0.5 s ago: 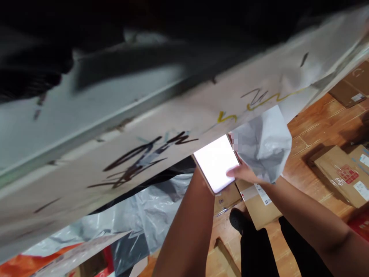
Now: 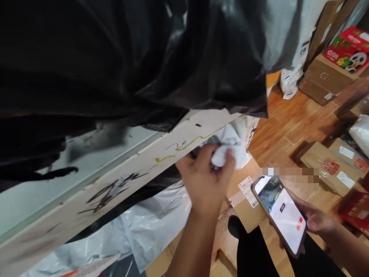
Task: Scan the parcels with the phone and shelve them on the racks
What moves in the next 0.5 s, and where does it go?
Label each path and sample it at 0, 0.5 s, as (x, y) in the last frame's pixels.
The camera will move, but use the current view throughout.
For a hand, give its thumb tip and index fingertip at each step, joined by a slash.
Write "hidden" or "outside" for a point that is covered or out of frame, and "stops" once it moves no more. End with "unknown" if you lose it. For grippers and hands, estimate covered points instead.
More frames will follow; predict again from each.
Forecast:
smartphone: (280, 212) (261, 193)
light grey plastic mailer parcel: (229, 146) (214, 155)
left hand: (222, 156)/(213, 150) (201, 161)/(175, 145)
right hand: (306, 228)/(263, 195) (285, 213)/(252, 176)

